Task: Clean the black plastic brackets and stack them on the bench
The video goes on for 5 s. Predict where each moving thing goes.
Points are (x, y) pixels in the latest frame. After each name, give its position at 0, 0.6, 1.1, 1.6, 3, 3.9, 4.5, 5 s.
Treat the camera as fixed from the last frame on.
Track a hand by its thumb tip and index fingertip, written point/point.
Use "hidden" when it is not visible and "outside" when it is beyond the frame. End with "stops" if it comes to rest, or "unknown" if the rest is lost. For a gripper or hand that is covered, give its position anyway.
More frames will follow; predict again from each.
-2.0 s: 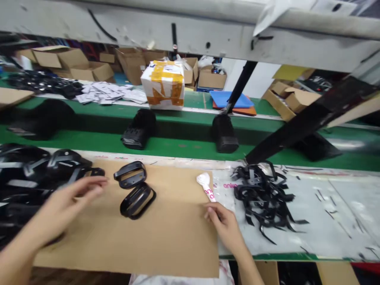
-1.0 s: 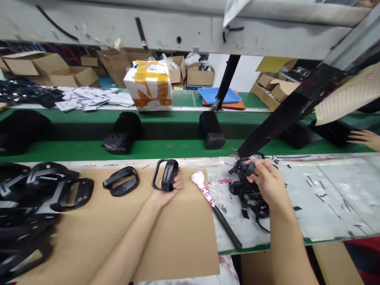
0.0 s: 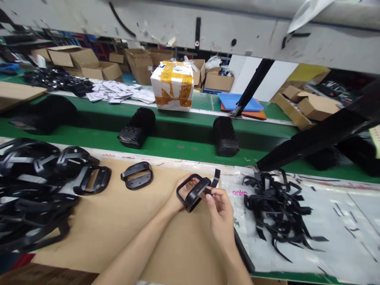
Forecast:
black plastic bracket with handle: (194, 192) (211, 194) (197, 193) (194, 188) (204, 198) (211, 203) (216, 195) (210, 199)
curved black plastic strip: (214, 181) (221, 174) (224, 178) (198, 190) hidden hidden hidden hidden
left hand: (199, 178)/(199, 183) (197, 178)/(203, 180) (193, 181)/(192, 179) (193, 175)/(193, 175) (200, 189)/(197, 189) (201, 181)/(201, 196) (209, 202)/(201, 208) (206, 206)/(208, 205)
right hand: (209, 193)/(209, 193) (225, 187)/(223, 187) (224, 191)/(226, 192) (206, 214)/(202, 207) (194, 211)/(216, 179) (217, 212)/(214, 178) (208, 207)/(224, 172) (203, 212)/(211, 173)

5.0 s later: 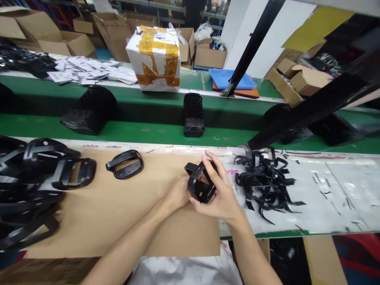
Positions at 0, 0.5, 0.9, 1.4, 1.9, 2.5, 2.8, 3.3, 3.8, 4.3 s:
black plastic bracket with handle: (201, 180) (196, 172) (183, 168) (185, 170) (188, 167) (189, 166) (189, 166) (177, 164) (183, 167) (190, 166)
hammer with white wrapped head: hidden hidden (217, 191) (228, 200) (205, 202) (224, 198) (225, 195) (226, 195) (214, 188) (208, 198)
right hand: (195, 194)/(201, 155) (194, 192)/(205, 155) (215, 192)/(215, 185) (225, 195)/(218, 192) (206, 212)/(202, 199) (215, 210)/(219, 191) (217, 206)/(221, 188) (219, 202)/(225, 185) (213, 202)/(214, 183) (209, 207)/(209, 190)

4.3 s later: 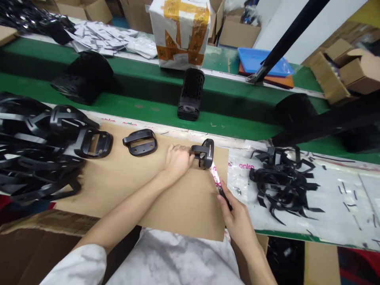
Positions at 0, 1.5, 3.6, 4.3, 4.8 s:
black plastic bracket with handle: (204, 154) (204, 154) hidden (211, 168) (209, 162)
hammer with white wrapped head: (220, 188) (217, 189) (237, 178) (227, 165) (227, 176)
right hand: (220, 197)/(220, 180) (217, 198)/(218, 184) (216, 187)/(222, 175) (217, 167)/(221, 175) unknown

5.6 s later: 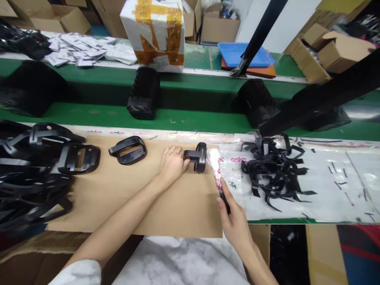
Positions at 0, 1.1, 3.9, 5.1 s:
black plastic bracket with handle: (198, 158) (199, 157) (210, 163) (209, 160)
left hand: (185, 156)/(183, 158) (187, 157)/(185, 156) (191, 156)/(186, 157) (191, 161)/(194, 160)
right hand: (218, 198)/(217, 178) (216, 196)/(215, 179) (195, 158)/(194, 162) (193, 165)/(191, 163)

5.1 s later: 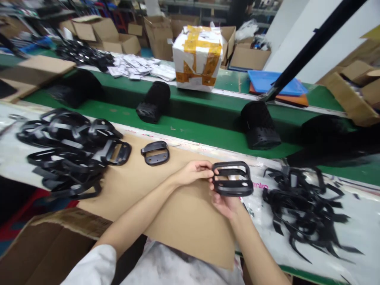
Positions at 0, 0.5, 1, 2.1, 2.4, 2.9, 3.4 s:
black plastic bracket with handle: (232, 179) (63, 140) (29, 160) hidden hidden hidden hidden
black plastic bracket with handle: (156, 153) (156, 153) (156, 153) (176, 153) (206, 160) (206, 163) (210, 168)
curved black plastic strip: hidden hidden hidden hidden (291, 171) (298, 167) (244, 178)
left hand: (215, 176)/(216, 175) (9, 155)/(26, 151) (14, 167)/(10, 168) (188, 147)/(180, 140) (215, 156)/(210, 156) (211, 155)/(211, 161) (214, 158)/(214, 167)
right hand: (214, 180)/(211, 177) (202, 186)/(198, 188) (202, 185)/(197, 187) (264, 187)/(260, 182) (293, 170)/(285, 166) (303, 164)/(306, 164) (261, 163)/(259, 161)

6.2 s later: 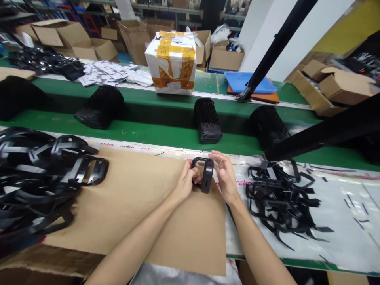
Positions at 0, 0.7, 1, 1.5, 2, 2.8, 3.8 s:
black plastic bracket with handle: (203, 174) (203, 174) (204, 176) (204, 175) (203, 176) (205, 182) (214, 167)
right hand: (218, 170)/(212, 157) (203, 178)/(205, 159) (204, 178)/(205, 160) (203, 178)/(204, 161) (201, 179)/(203, 161) (208, 183)/(203, 161) (203, 183)/(222, 149)

